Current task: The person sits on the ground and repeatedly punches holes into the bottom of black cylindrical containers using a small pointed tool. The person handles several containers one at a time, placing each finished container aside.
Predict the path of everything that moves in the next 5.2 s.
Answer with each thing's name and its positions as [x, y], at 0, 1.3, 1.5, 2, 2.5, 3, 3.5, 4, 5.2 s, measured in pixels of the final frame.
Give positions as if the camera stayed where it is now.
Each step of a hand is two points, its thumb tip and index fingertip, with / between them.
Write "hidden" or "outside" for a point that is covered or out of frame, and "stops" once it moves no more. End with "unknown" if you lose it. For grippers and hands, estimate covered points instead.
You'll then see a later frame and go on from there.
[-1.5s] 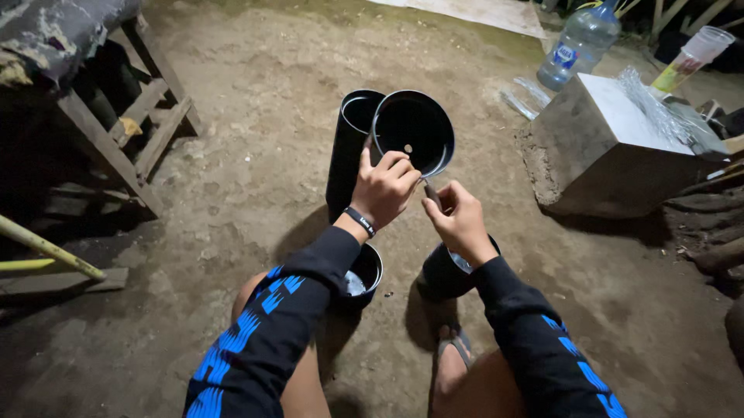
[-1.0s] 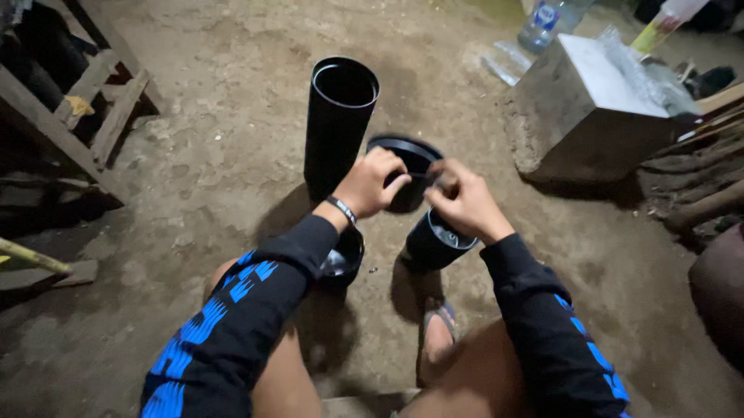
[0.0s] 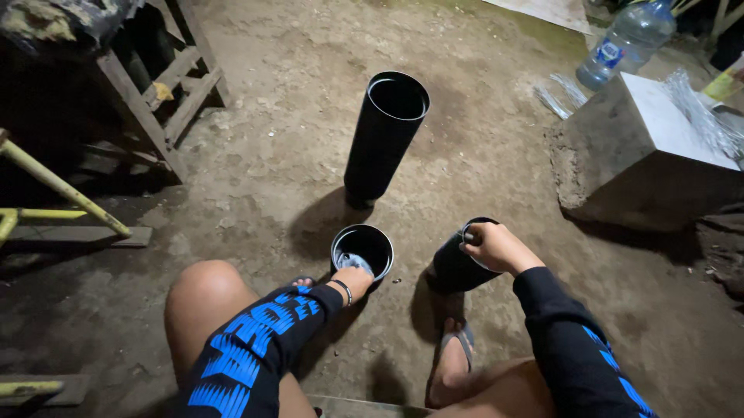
black plastic plant pot: [471, 250] [493, 250] stops
black plastic plant pot: [362, 254] [431, 182] [433, 180] [434, 173] [442, 163] [446, 170] [438, 166] [435, 167] [442, 130]
small pointed metal tool: [467, 237] [447, 180] [450, 175] [455, 167] [450, 172] [444, 175] [440, 176] [438, 177] [446, 173]
left hand: [364, 283]/[363, 283] [417, 181]/[414, 169] [420, 173]/[418, 167] [427, 165]/[425, 161] [430, 169]/[430, 167] [428, 166]/[426, 164] [427, 166]/[425, 161] [426, 167]/[424, 161] [434, 172]/[432, 169]
right hand: [463, 247]/[470, 238] [436, 179]/[444, 176] [438, 175]/[444, 173] [447, 171]/[457, 146] [444, 178]/[453, 149] [439, 180]/[451, 149] [434, 184]/[445, 151] [432, 186]/[444, 153] [439, 179]/[450, 161]

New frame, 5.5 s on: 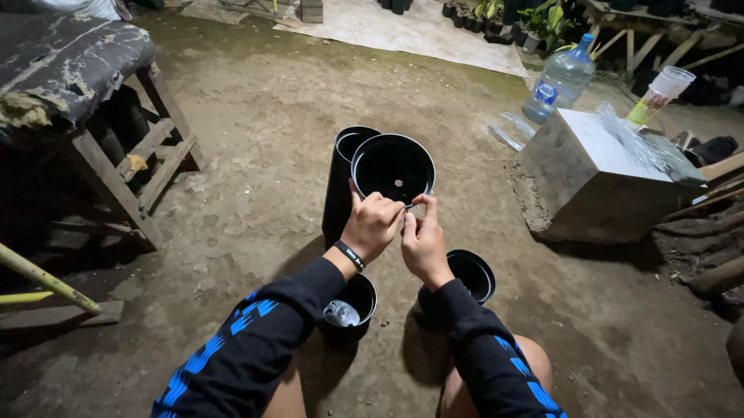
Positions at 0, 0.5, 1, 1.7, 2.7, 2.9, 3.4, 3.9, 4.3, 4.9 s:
black plastic plant pot: [393, 173] [394, 171] [411, 275] [399, 290] [394, 192] [399, 181] [399, 170] [385, 168] [379, 169] [387, 223]
small pointed metal tool: [414, 211] [416, 214] hidden hidden [410, 223] [413, 221] [416, 220] [411, 222] [404, 221] [405, 232]
left hand: [402, 215]/[401, 213] [404, 217]/[404, 212] [397, 377]/[399, 362] [388, 381]/[390, 360] [398, 224]/[397, 220] [401, 219]/[401, 218] [404, 218]/[405, 219] [398, 209]/[399, 206] [389, 203]/[389, 204] [392, 230]/[391, 224]
right hand: [407, 215]/[415, 202] [409, 212]/[413, 205] [418, 273]/[422, 261] [412, 293]/[413, 282] [403, 229]/[410, 215] [406, 225]/[414, 211] [410, 223]/[417, 212] [403, 222]/[427, 207] [403, 228]/[413, 228] [400, 235]/[400, 217]

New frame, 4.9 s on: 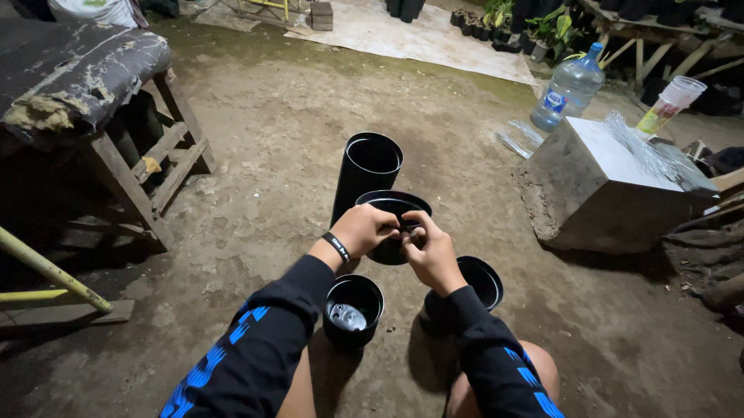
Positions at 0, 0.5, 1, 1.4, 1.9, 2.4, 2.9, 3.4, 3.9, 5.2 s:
black plastic plant pot: [393, 225] [408, 216] [413, 235] [412, 227] [393, 218] [394, 220] [384, 213] [388, 210] [389, 209] [392, 188]
small pointed metal tool: [410, 235] [440, 234] [456, 237] [463, 228] [420, 238] [423, 236] [424, 236] [417, 222] stops
left hand: [398, 233]/[396, 227] [368, 212]/[389, 197] [366, 227]/[375, 221] [373, 226]/[378, 220] [412, 239]/[409, 236] [411, 237]/[407, 233] [402, 218]/[399, 215] [406, 221]/[403, 220] stops
right hand: [405, 238]/[405, 220] [433, 231]/[430, 226] [448, 245]/[442, 239] [452, 232]/[451, 211] [416, 244]/[415, 232] [415, 239]/[416, 231] [417, 241]/[422, 206] [412, 232]/[419, 200] [412, 232]/[417, 203] [413, 224]/[428, 202]

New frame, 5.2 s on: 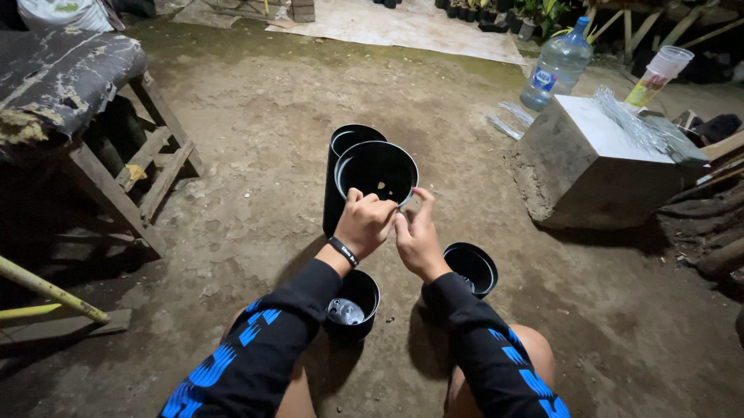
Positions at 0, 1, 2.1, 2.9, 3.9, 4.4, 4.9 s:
black plastic plant pot: [377, 179] [371, 217] [387, 195] [397, 186] stops
small pointed metal tool: [406, 211] [403, 221] [417, 219] stops
left hand: [397, 214]/[394, 215] [385, 218]/[385, 212] [379, 215]/[381, 206] [400, 218]/[398, 212] stops
right hand: [400, 215]/[415, 191] [395, 228]/[396, 209] [405, 218]/[410, 193] [413, 213]/[417, 208] [408, 215]/[412, 210] stops

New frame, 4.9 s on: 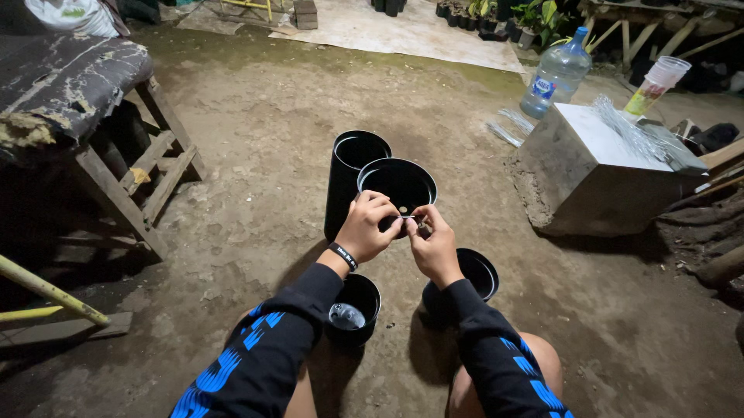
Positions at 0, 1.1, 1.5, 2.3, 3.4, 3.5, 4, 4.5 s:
black plastic plant pot: [396, 195] [388, 195] [387, 194] [389, 176] [392, 166] [394, 167] [392, 170] [381, 175]
small pointed metal tool: [420, 222] [403, 214] [403, 214] [406, 213] [407, 215] [405, 217] [402, 222] [413, 245]
left hand: [400, 224]/[395, 217] [392, 210]/[388, 208] [393, 210]/[389, 207] [397, 213]/[395, 207] [399, 211]/[397, 207] [399, 214]/[397, 209] [396, 218]/[394, 215] [393, 217]/[389, 215]
right hand: [408, 222]/[413, 218] [399, 225]/[408, 196] [399, 224]/[408, 195] [403, 222]/[410, 200] [402, 220]/[404, 218] [407, 217]/[399, 225] [404, 220]/[396, 225] [408, 252]/[414, 249]

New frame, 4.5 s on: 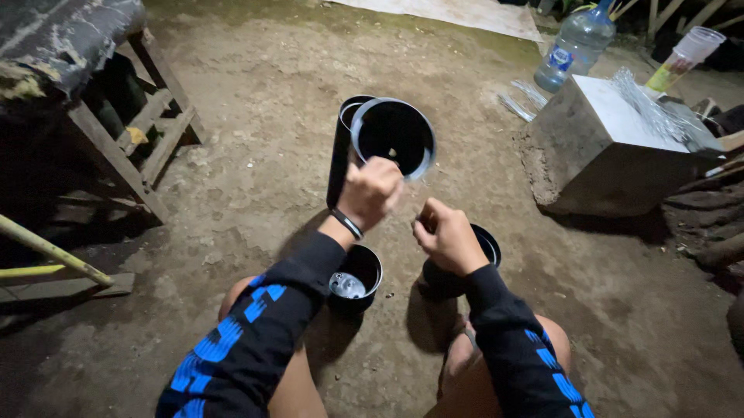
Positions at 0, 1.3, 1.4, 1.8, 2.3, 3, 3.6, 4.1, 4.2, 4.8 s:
black plastic plant pot: [393, 139] [471, 246] stops
black plastic plant pot: [352, 275] [342, 275] [342, 275] [355, 258] [395, 206] [393, 198] stops
small pointed metal tool: [421, 216] [455, 239] [449, 239] [434, 240] [417, 204] [409, 192] stops
left hand: [401, 185]/[397, 184] [353, 300]/[353, 302] [354, 299]/[354, 302] [366, 271]/[365, 271] [395, 204]/[391, 196] [393, 187]/[390, 184] stops
right hand: [415, 223]/[422, 220] [448, 254]/[451, 242] [442, 253]/[445, 240] [424, 253]/[426, 233] [406, 207]/[407, 206] [410, 196]/[416, 174] [401, 200]/[407, 174] stops

